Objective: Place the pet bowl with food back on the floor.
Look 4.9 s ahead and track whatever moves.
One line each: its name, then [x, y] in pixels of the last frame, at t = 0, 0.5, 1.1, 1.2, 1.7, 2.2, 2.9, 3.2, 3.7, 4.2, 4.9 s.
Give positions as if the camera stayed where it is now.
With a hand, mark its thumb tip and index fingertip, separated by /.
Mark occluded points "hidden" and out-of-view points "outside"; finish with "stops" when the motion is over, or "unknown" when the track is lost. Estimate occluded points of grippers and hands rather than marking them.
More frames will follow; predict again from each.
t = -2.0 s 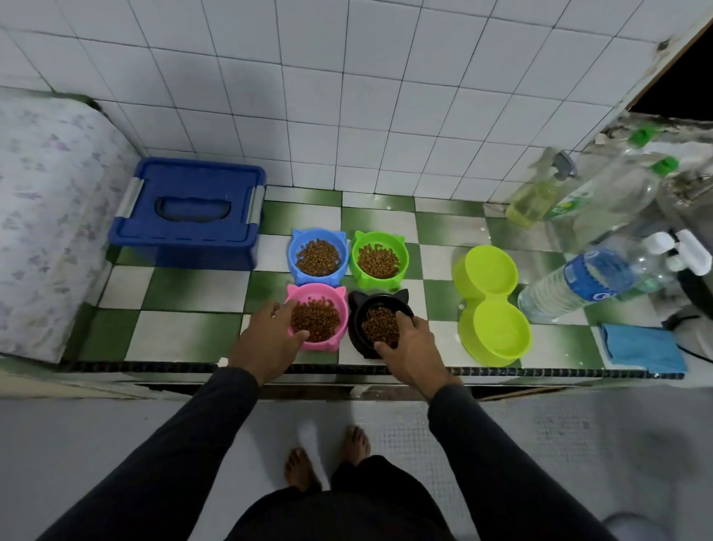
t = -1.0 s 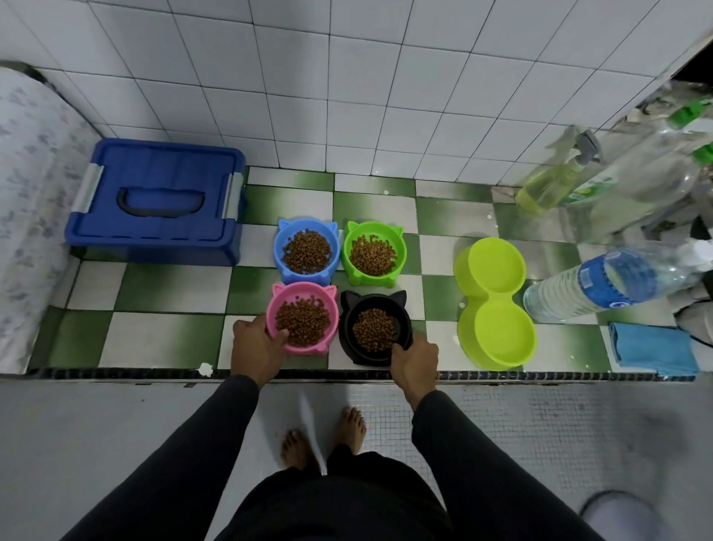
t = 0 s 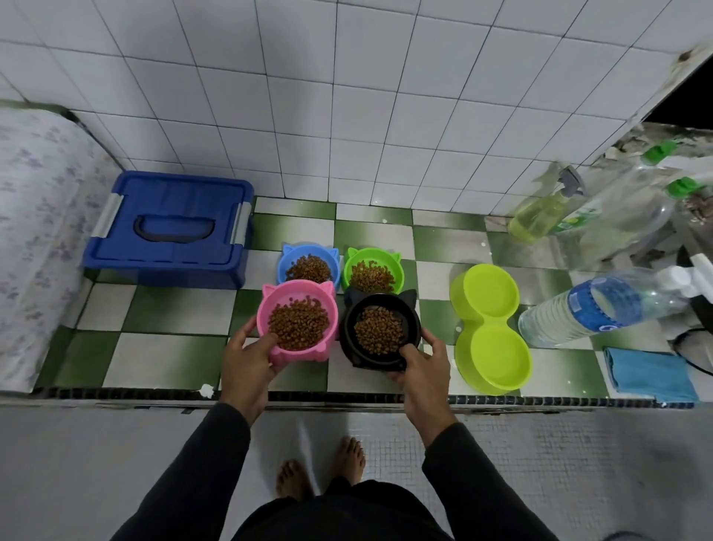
pink cat-shaped bowl with kibble: [297, 319] [282, 250] [176, 217] [134, 223] outside outside hidden hidden outside outside outside
black cat-shaped bowl with kibble: [380, 329] [386, 253] [308, 188] [273, 184] outside outside outside outside outside outside outside
left hand: [277, 338]/[264, 315] [251, 266]/[240, 247] [140, 246]/[120, 228] [96, 256]/[74, 240] outside outside unknown
right hand: [400, 347]/[417, 330] [414, 271]/[430, 253] [344, 200]/[362, 176] [311, 197]/[329, 169] outside outside outside outside outside outside outside

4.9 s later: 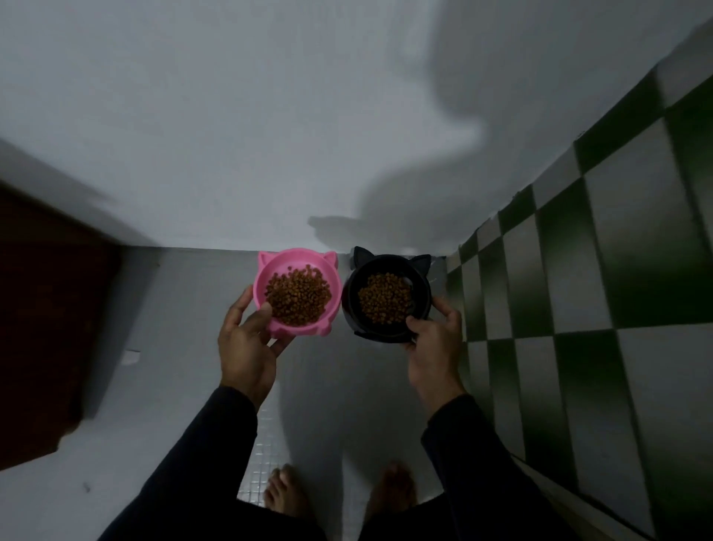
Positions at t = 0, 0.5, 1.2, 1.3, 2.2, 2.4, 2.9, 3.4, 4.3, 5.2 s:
pink cat-shaped bowl with kibble: [297, 291] [307, 300] [308, 300] [309, 300] [306, 301] stops
black cat-shaped bowl with kibble: [385, 297] [367, 304] [370, 303] [371, 303] [380, 301] stops
left hand: [272, 312]/[255, 287] [288, 309]/[279, 296] [296, 311]/[283, 299] [296, 311]/[283, 299] [292, 307]/[277, 300] [293, 306]/[280, 300] [291, 309]/[284, 303] [301, 329]/[286, 324] [236, 456]/[232, 372] unknown
right hand: [406, 327]/[430, 297] [376, 325]/[394, 306] [382, 317]/[396, 302] [384, 317]/[397, 302] [400, 308]/[401, 303] [400, 309]/[401, 303] [402, 309]/[406, 303] [380, 338]/[394, 319] [468, 498]/[485, 422] unknown

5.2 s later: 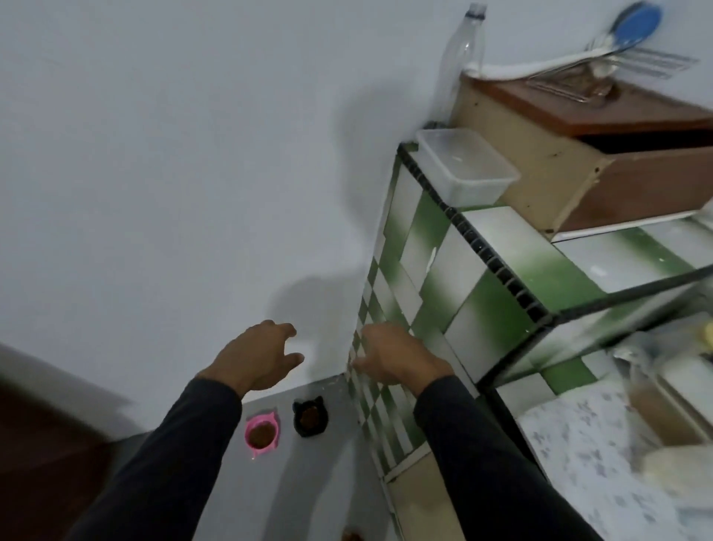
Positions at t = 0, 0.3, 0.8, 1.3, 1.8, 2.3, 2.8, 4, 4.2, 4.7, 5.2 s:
left hand: [301, 352]/[292, 326] [323, 372]/[321, 338] [390, 516]/[399, 483] outside unknown
right hand: [352, 361]/[365, 347] [383, 390]/[402, 365] outside outside unknown

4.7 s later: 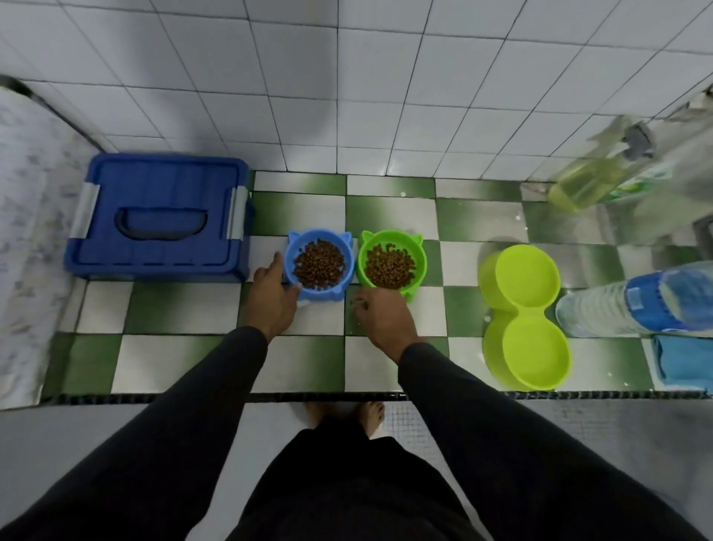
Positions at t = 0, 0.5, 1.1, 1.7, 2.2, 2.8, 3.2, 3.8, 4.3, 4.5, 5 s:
blue cat-shaped bowl with kibble: [320, 264] [320, 264] [320, 264] [320, 264] [320, 264] [319, 263] [319, 264] [324, 260] [326, 224] [328, 205] [313, 175]
green cat-shaped bowl with kibble: [391, 264] [391, 264] [391, 264] [391, 264] [391, 264] [390, 265] [390, 263] [400, 260] [422, 224] [434, 200] [441, 157]
left hand: [297, 285]/[284, 259] [298, 283]/[290, 256] [299, 284]/[290, 254] [300, 284]/[294, 255] [299, 274]/[294, 257] [297, 269]/[291, 274] [298, 270]/[295, 270] [306, 269]/[293, 246] [304, 235]/[289, 211] [300, 216]/[287, 190] [276, 190]/[252, 164]
right hand: [360, 303]/[358, 307] [355, 299]/[357, 303] [346, 309]/[351, 308] [352, 304]/[354, 311] [400, 264]/[400, 266] [412, 275]/[420, 279] [410, 277]/[417, 271] [422, 271]/[430, 252] [453, 242]/[468, 214] [469, 215]/[487, 186] [490, 170]/[507, 133]

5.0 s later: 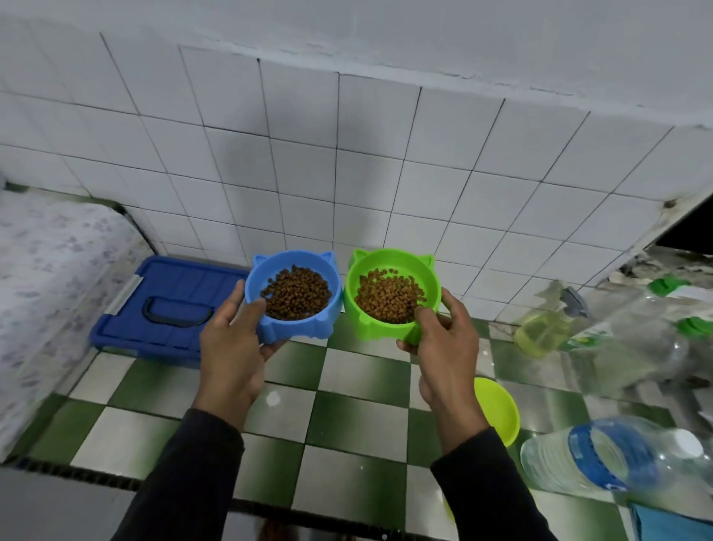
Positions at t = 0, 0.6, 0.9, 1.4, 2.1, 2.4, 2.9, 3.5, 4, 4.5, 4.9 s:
blue cat-shaped bowl with kibble: [294, 293] [157, 313] outside outside outside outside outside outside outside outside outside
green cat-shaped bowl with kibble: [391, 293] [274, 285] [108, 314] outside outside outside outside outside outside outside outside
left hand: [262, 301]/[252, 281] [114, 331]/[99, 306] outside outside unknown
right hand: [419, 308]/[434, 284] [306, 291]/[323, 263] [149, 317]/[154, 286] outside outside outside outside outside outside outside outside

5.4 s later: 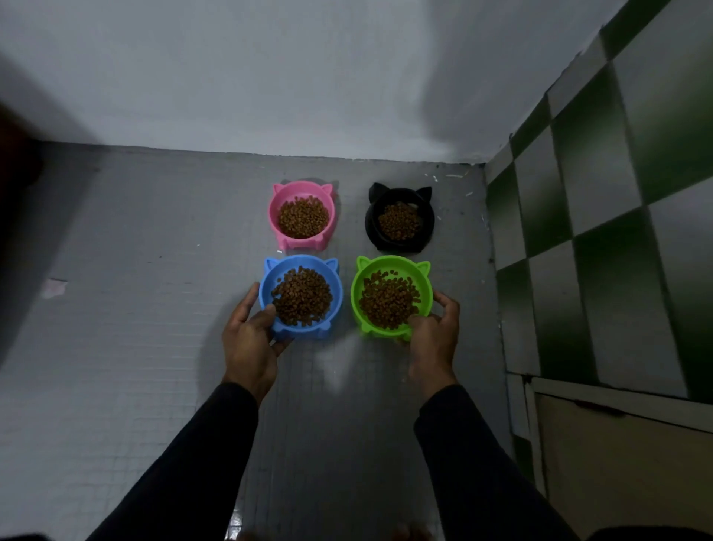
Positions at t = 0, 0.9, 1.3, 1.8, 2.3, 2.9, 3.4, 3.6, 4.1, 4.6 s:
blue cat-shaped bowl with kibble: [301, 296] [304, 306] [302, 310] stops
green cat-shaped bowl with kibble: [391, 296] [394, 304] [400, 305] [405, 308] stops
left hand: [276, 308]/[261, 284] [278, 317]/[268, 297] [276, 322]/[279, 306] [278, 322]/[279, 310] [283, 322]/[260, 312] [281, 372]/[252, 358] [211, 469]/[169, 393] unknown
right hand: [412, 321]/[429, 291] [417, 309]/[426, 305] [430, 317]/[422, 321] [433, 320]/[428, 321] [424, 321]/[447, 310] [410, 376]/[422, 351] [559, 529]/[536, 429] unknown

